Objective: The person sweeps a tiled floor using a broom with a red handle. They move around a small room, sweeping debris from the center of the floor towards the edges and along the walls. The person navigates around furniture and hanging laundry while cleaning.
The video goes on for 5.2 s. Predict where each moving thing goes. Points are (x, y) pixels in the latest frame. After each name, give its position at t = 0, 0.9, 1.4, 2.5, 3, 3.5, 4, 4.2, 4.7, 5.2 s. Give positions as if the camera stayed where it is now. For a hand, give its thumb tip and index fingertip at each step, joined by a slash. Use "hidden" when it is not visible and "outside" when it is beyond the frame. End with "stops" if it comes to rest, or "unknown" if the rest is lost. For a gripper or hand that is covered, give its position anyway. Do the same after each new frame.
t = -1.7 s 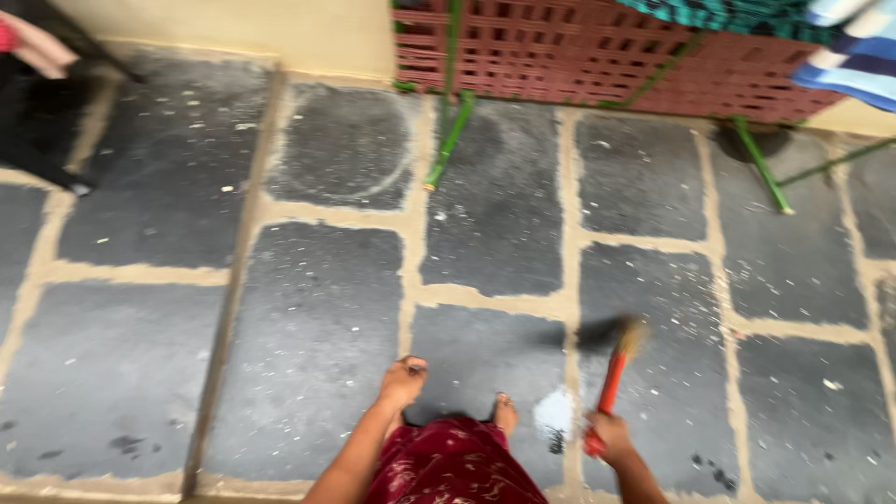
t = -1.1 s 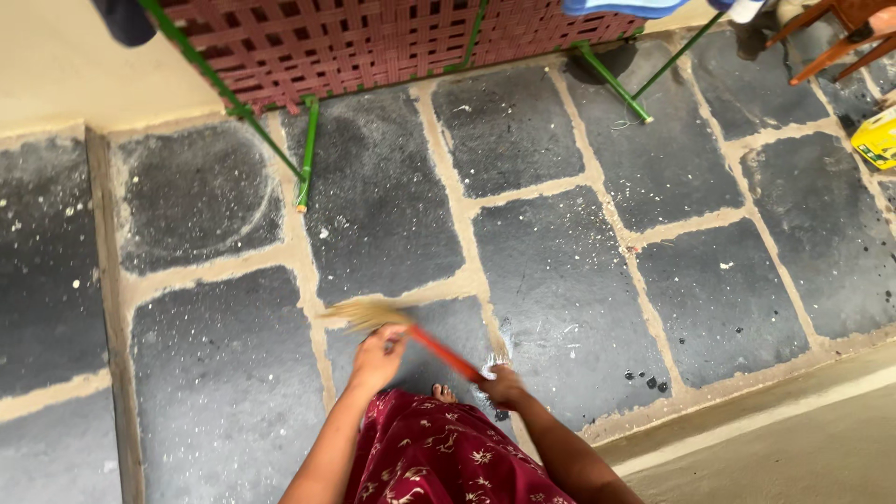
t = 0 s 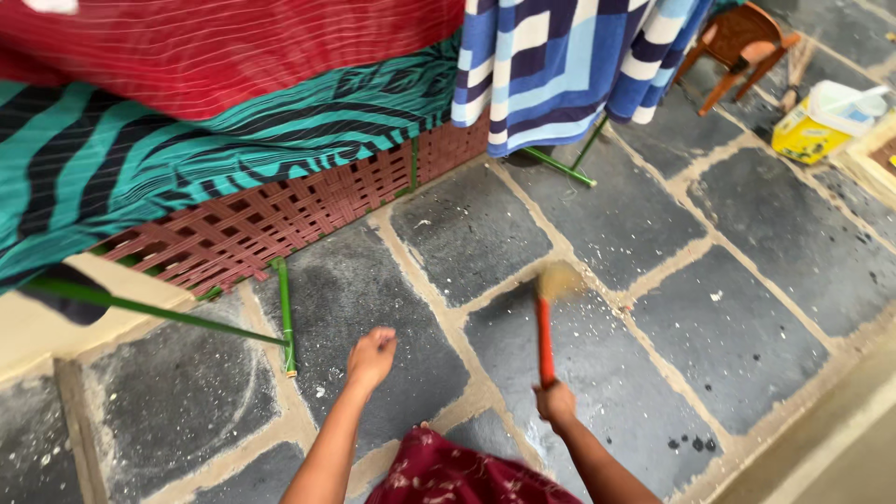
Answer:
grass broom with red handle: (543, 319) (497, 213) (490, 195) (536, 235) (567, 285) (529, 313) (641, 322) (572, 345) (666, 375) (599, 436)
left hand: (392, 341)/(390, 333) (496, 219)/(495, 210) (449, 259)/(445, 252) (442, 342)/(439, 340) (509, 328)/(506, 323) (519, 337)/(519, 331) (514, 354)/(514, 347) (543, 360)/(545, 354) (556, 366)/(557, 362) (554, 358)/(555, 354)
right hand: (529, 382)/(540, 385) (523, 287)/(529, 273) (494, 232)/(494, 246) (512, 293)/(521, 293) (585, 352)/(584, 357) (560, 392)/(565, 401) (623, 400)/(633, 408) (594, 444)/(604, 447) (660, 459)/(675, 472) outside

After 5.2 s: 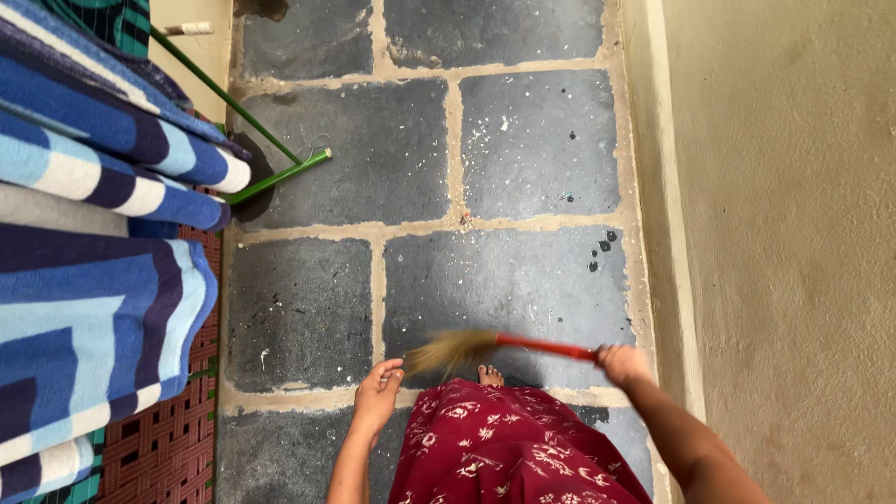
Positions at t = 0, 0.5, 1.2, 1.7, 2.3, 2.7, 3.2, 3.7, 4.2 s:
grass broom with red handle: (511, 340) (473, 296) (470, 256) (482, 226) (385, 265) (476, 144) (397, 200) (363, 70) (338, 74)
left hand: (400, 372)/(401, 361) (405, 356)/(410, 346) (403, 348)/(407, 339) (391, 347)/(394, 338) (384, 286)/(387, 281) (370, 213)/(373, 208) (369, 141)/(367, 135) outside outside
right hand: (593, 353)/(603, 348) (567, 358)/(582, 347) (543, 341)/(548, 341) (526, 277)/(546, 283) (450, 300)/(455, 291) (480, 215)/(491, 216) (435, 197)/(445, 194) (401, 141)/(409, 140) (357, 120)/(368, 129)

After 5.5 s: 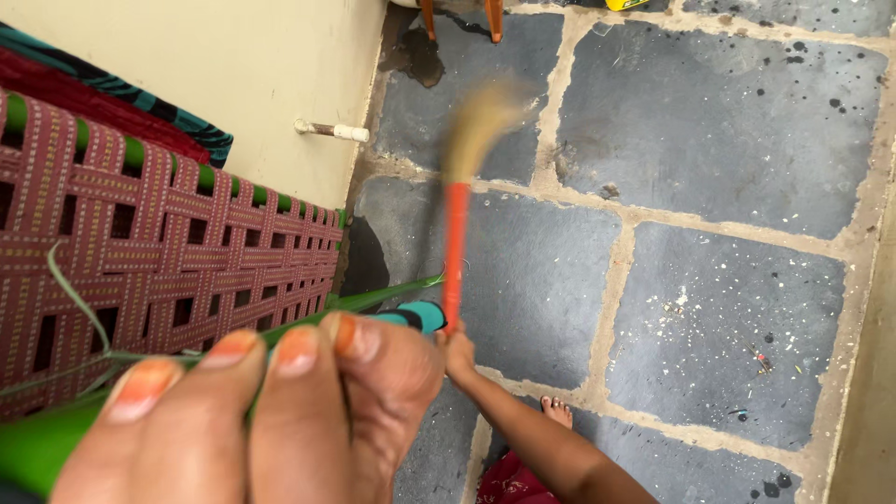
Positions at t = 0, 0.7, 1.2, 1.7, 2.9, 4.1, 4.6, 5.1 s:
grass broom with red handle: (456, 204) (485, 210) (612, 242) (516, 301) (681, 232) (597, 366) (749, 331) (834, 463)
left hand: (320, 351)/(281, 339) (239, 395)/(214, 386) (232, 413)/(257, 414) (297, 302)/(301, 294) (360, 65)/(362, 74) unknown
right hand: (438, 321)/(450, 310) (462, 318)/(473, 321) (595, 327)/(594, 337) (556, 362)/(568, 361) (658, 335)/(669, 336) (682, 454)/(692, 446) (758, 482)/(779, 480) outside

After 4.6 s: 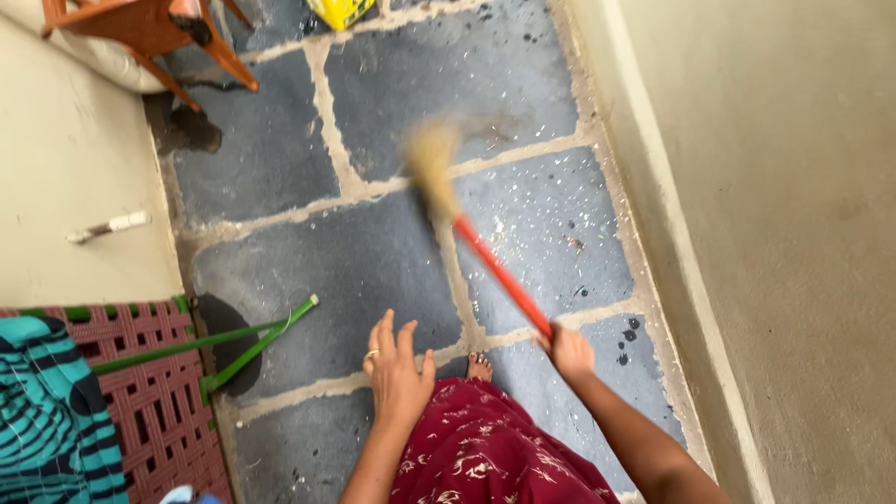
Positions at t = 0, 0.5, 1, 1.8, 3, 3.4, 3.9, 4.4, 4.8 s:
grass broom with red handle: (470, 237) (570, 289) (568, 384) (674, 467) hidden hidden hidden hidden hidden
left hand: (427, 355)/(409, 325) (476, 409)/(462, 380) (483, 446)/(474, 414) outside outside outside outside outside outside
right hand: (535, 335)/(551, 325) (649, 361)/(668, 360) (629, 455)/(650, 454) outside unknown

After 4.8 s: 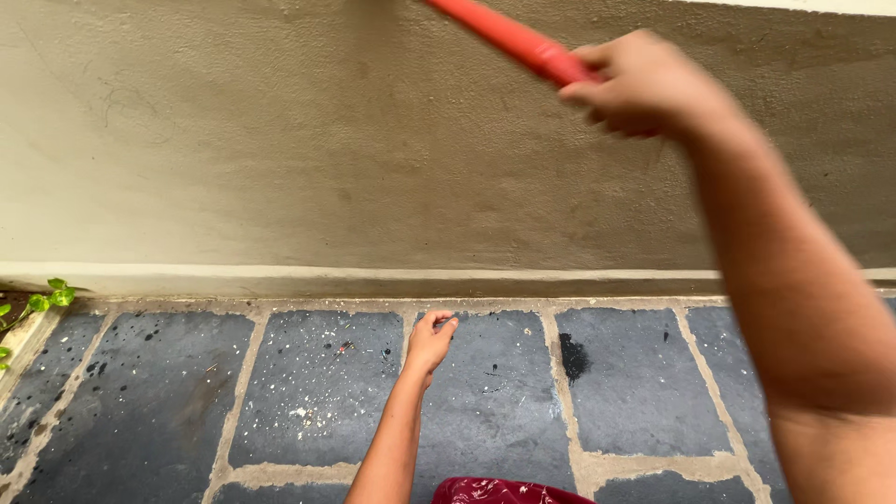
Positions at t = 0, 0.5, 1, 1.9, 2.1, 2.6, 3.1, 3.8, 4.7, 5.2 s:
grass broom with red handle: (462, 11) (391, 40) (338, 41) (321, 75) (338, 27) (255, 59) (128, 85) (430, 310) (574, 418) (536, 408)
left hand: (452, 323)/(447, 317) (421, 349)/(416, 345) (395, 250)/(396, 247) (422, 140)/(401, 136) (421, 145)/(406, 136) (285, 247)/(280, 249) (271, 322)/(272, 321) (298, 387)/(301, 384) (386, 406)/(386, 402) outside/(379, 497)
right hand: (569, 99)/(571, 78) (474, 125)/(486, 111) (424, 130)/(438, 117) (436, 160)/(429, 120) (461, 106)/(449, 73) (335, 73)/(328, 66) (264, 137)/(256, 108) (489, 345)/(484, 323) outside/(599, 503) (525, 471)/(528, 466)

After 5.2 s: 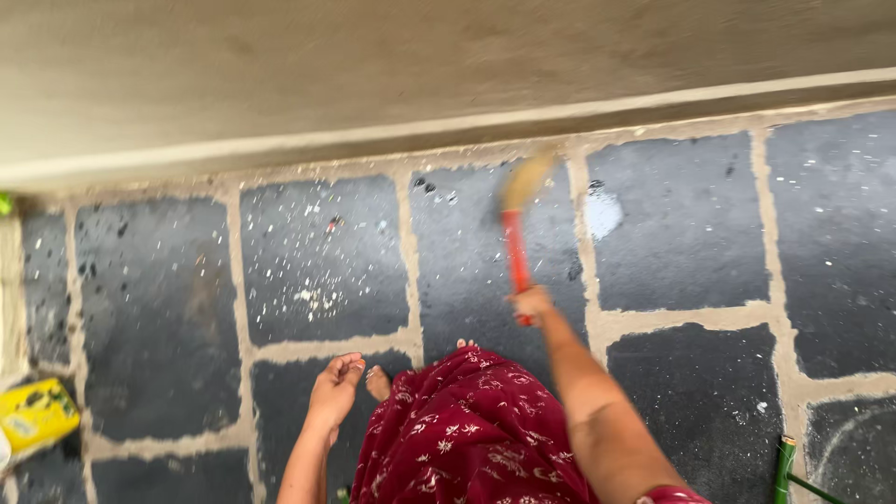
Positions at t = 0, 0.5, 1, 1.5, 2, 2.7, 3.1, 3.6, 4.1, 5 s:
grass broom with red handle: (514, 235) (514, 255) (379, 298) (409, 369) (375, 313) (269, 320) (304, 378) (278, 357) (262, 290) (218, 338)
left hand: (361, 365)/(363, 355) (391, 377)/(390, 368) (375, 395)/(374, 389) (303, 449)/(306, 442) (297, 449)/(302, 440) (298, 438)/(304, 431) (302, 424)/(307, 419) (291, 415)/(295, 410) (302, 413)/(308, 409) (258, 422)/(264, 419)
right hand: (507, 296)/(510, 290) (542, 344)/(548, 321) (445, 350)/(444, 339) (425, 406)/(440, 415) (434, 377)/(443, 377) (343, 356)/(353, 367) (331, 380)/(340, 384) (379, 322)/(383, 308) (344, 265)/(344, 248) (307, 303)/(312, 285)

